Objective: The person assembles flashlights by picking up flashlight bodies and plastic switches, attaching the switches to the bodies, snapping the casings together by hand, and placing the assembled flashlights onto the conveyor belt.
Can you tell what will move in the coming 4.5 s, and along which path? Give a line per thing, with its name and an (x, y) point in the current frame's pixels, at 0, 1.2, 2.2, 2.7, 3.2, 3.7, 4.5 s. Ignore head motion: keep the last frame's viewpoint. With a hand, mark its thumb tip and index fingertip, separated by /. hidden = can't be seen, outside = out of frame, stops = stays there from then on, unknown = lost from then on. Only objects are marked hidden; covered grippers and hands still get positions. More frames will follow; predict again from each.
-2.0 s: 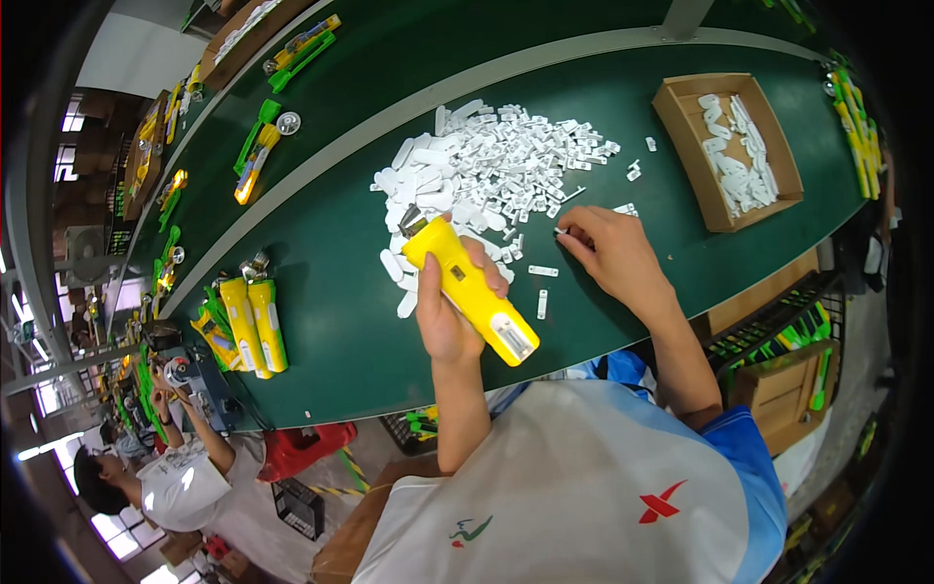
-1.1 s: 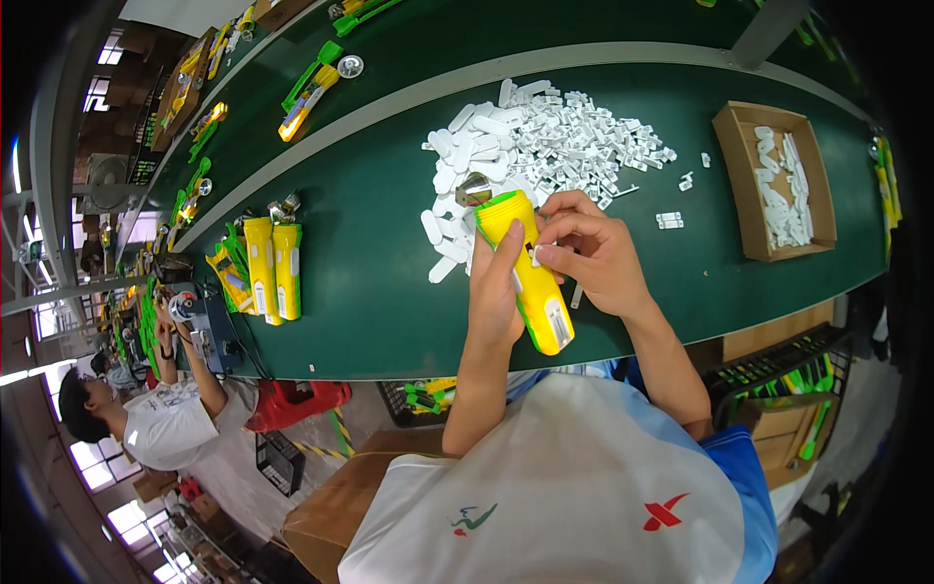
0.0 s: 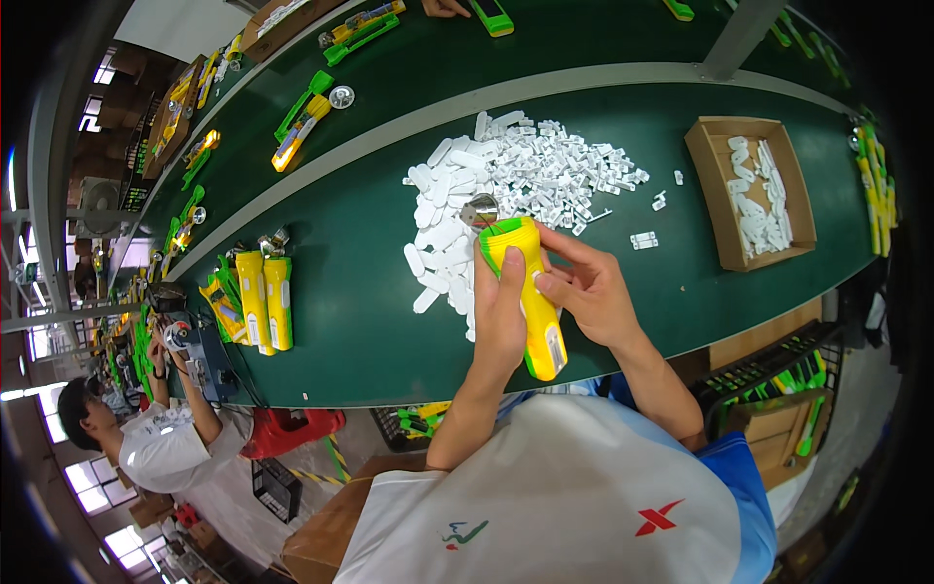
yellow and green flashlight: (528, 296) (523, 9) outside stops
yellow and green flashlight: (299, 131) (299, 131) (299, 131) (343, 124) (449, 233) (461, 269) (439, 315)
left hand: (501, 249)/(522, 232) (444, 256)/(447, 237) (311, 171)/(279, 161) (361, 149)/(337, 149) (455, 274)/(467, 248) (459, 261)/(514, 262) (449, 265)/(493, 244)
right hand: (538, 277)/(531, 222) (552, 53)/(570, 20) outside (516, 118)/(504, 118) (465, 177)/(438, 186) (490, 168)/(514, 165) (423, 260)/(403, 262)

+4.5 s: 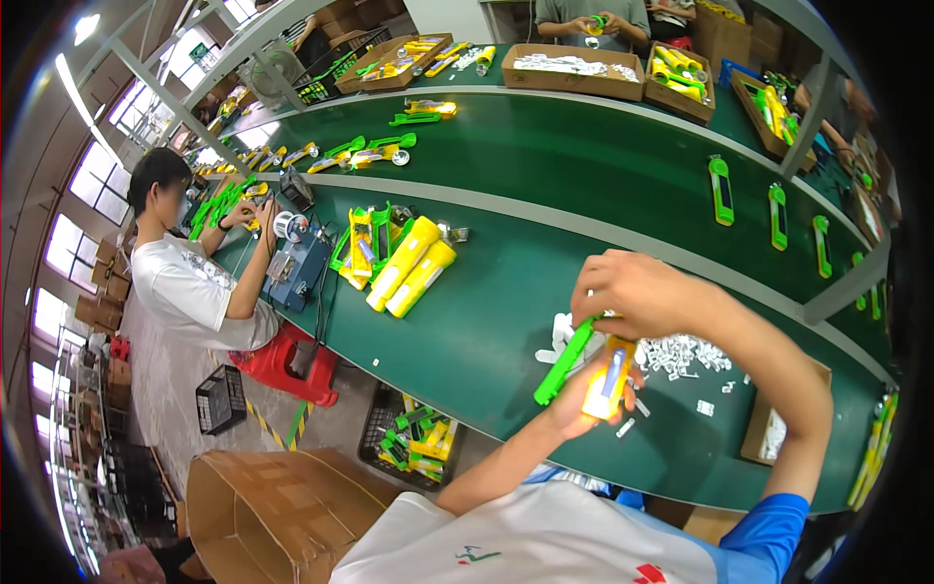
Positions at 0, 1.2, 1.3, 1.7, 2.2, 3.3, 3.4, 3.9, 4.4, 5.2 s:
yellow and green flashlight: (607, 372) (636, 364) (636, 365) (605, 361) (599, 358) (685, 264) (685, 263) (680, 267) (674, 257) (663, 246)
white oval plastic piece: hidden hidden hidden hidden (634, 281) (684, 265) (682, 261) (670, 267) (649, 245) (644, 251)
left hand: (604, 348)/(634, 353) (597, 359)/(617, 349) (595, 353)/(613, 351) (574, 348)/(588, 351) (571, 335)/(590, 345) (665, 254)/(680, 252) (667, 258)/(681, 255) (659, 259)/(674, 259) (643, 235)/(666, 238) (634, 242)/(657, 236)
right hand: (605, 333)/(591, 325) (642, 368)/(653, 340) (642, 371)/(653, 345) (690, 351)/(691, 342) (635, 288)/(636, 279) (690, 276)/(691, 270) (686, 278)/(688, 270) (694, 283)/(700, 261) (700, 272)/(700, 264) (665, 285)/(675, 255)

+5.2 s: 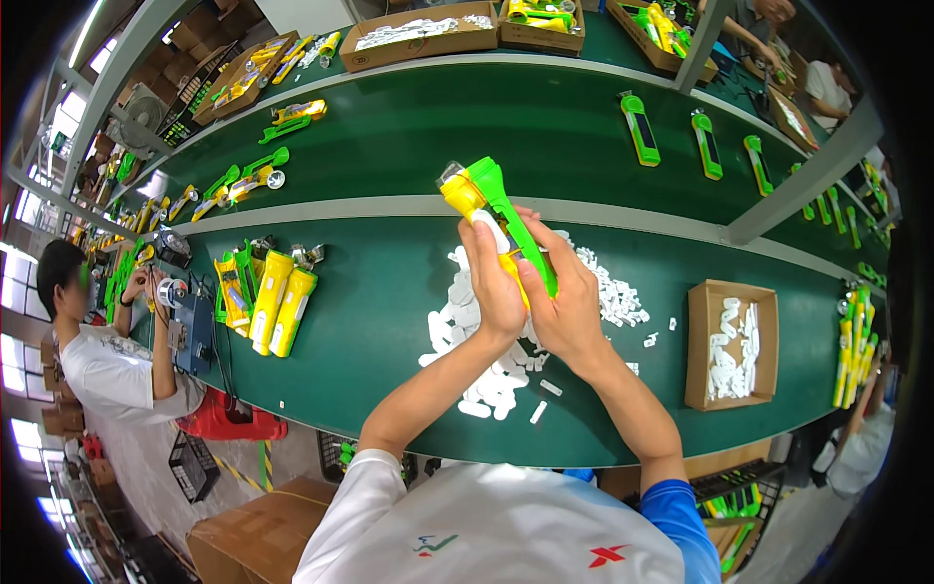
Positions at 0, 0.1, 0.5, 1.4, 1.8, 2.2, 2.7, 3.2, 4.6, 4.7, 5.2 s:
yellow and green flashlight: (499, 228) (496, 224) (502, 223) (488, 251) (517, 311) (513, 330) (508, 328) (513, 333) (508, 338) (508, 333) (511, 329)
left hand: (473, 225)/(504, 207) (476, 225)/(505, 206) (495, 230)/(506, 207) (501, 212)/(461, 182) (505, 262)/(535, 261) (501, 285)/(537, 285) (496, 287)/(532, 283) (504, 291)/(540, 289) (502, 315)/(514, 295) (500, 308)/(512, 290) (495, 297)/(519, 291)
right hand: (525, 264)/(530, 224) (523, 267)/(526, 222) (532, 268)/(530, 218) (503, 307)/(511, 245) (562, 348)/(559, 361) (616, 316)/(621, 307) (613, 310)/(616, 295) (613, 315)/(618, 311) (518, 357)/(525, 326) (518, 350)/(526, 321) (516, 352)/(526, 310)

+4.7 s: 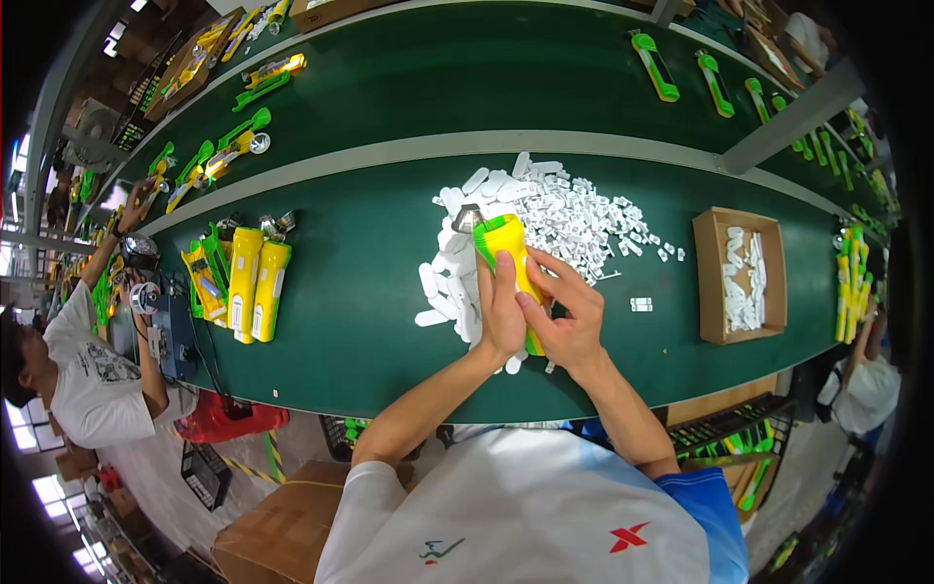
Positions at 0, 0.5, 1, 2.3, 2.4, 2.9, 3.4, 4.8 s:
yellow and green flashlight: (512, 280) (517, 268) (486, 236) (581, 64) stops
yellow and green flashlight: (231, 152) (231, 152) (231, 152) (231, 152) (231, 152) (232, 148) (238, 144) (565, 279)
left hand: (499, 254)/(508, 232) (490, 242)/(515, 233) (459, 215)/(495, 208) (449, 72)/(445, 63) (384, 87)/(384, 76) (250, 151)/(251, 148) (261, 150)/(257, 136) (555, 310)/(525, 282)
right hand: (524, 299)/(529, 265) (522, 300)/(529, 252) (536, 291)/(516, 270) (629, 307)/(622, 302) (631, 306)/(624, 301) (636, 302)/(629, 298) (634, 302)/(628, 297) (569, 253)/(544, 218)

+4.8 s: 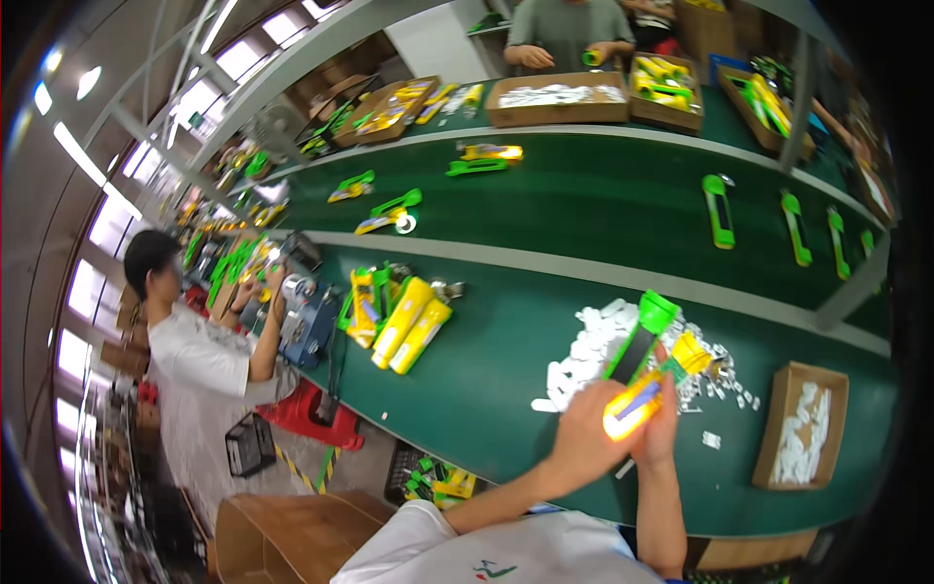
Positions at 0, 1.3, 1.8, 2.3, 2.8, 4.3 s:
yellow and green flashlight: (652, 387) (650, 416) (602, 413) (577, 417) (545, 398) (623, 405)
left hand: (641, 418)/(626, 391) (616, 424)/(620, 416) (571, 390)/(591, 393) (546, 389)/(577, 393) (501, 368)/(541, 363) (592, 377)/(633, 393)
right hand: (665, 377)/(655, 346) (662, 388)/(629, 366) (657, 463)/(654, 453) (638, 448)/(646, 436) (612, 447)/(616, 437) (643, 405)/(649, 382)

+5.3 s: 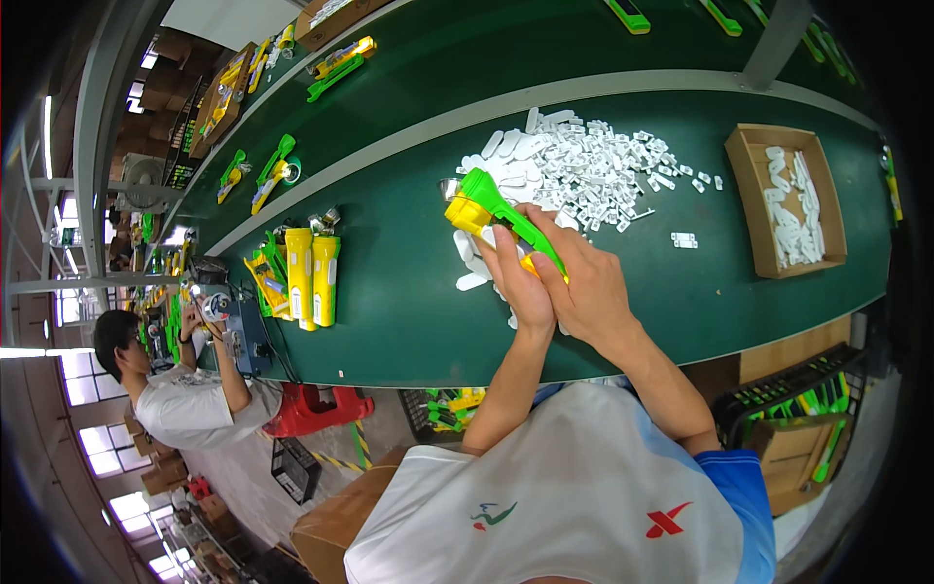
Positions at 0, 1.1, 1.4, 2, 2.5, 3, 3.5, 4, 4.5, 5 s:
yellow and green flashlight: (504, 226) (563, 236) (565, 241) (546, 259) (540, 272) (540, 285) (542, 286) (554, 279) (560, 282) (561, 283)
white oval plastic piece: (490, 237) hidden hidden (551, 260) (540, 266) (529, 273) (520, 278) (539, 276) (542, 276) (548, 289)
small white plastic switch: hidden hidden hidden hidden hidden (619, 230) (621, 221) (633, 238) (578, 258) (571, 246)
left hand: (485, 232)/(507, 207) (578, 211)/(528, 170) (578, 216)/(533, 184) (512, 215)/(502, 191) (520, 232)/(523, 199) (496, 242)/(530, 230) (496, 237)/(545, 225) (533, 236)/(556, 225) (578, 253)/(570, 241) (522, 248)/(557, 227)
right hand: (537, 260)/(535, 213) (595, 278)/(589, 237) (597, 285)/(593, 238) (586, 288)/(575, 243) (581, 298)/(565, 298) (627, 240)/(624, 225) (630, 232)/(630, 224) (635, 242)/(636, 230) (593, 271)/(578, 242) (570, 255)/(570, 234)

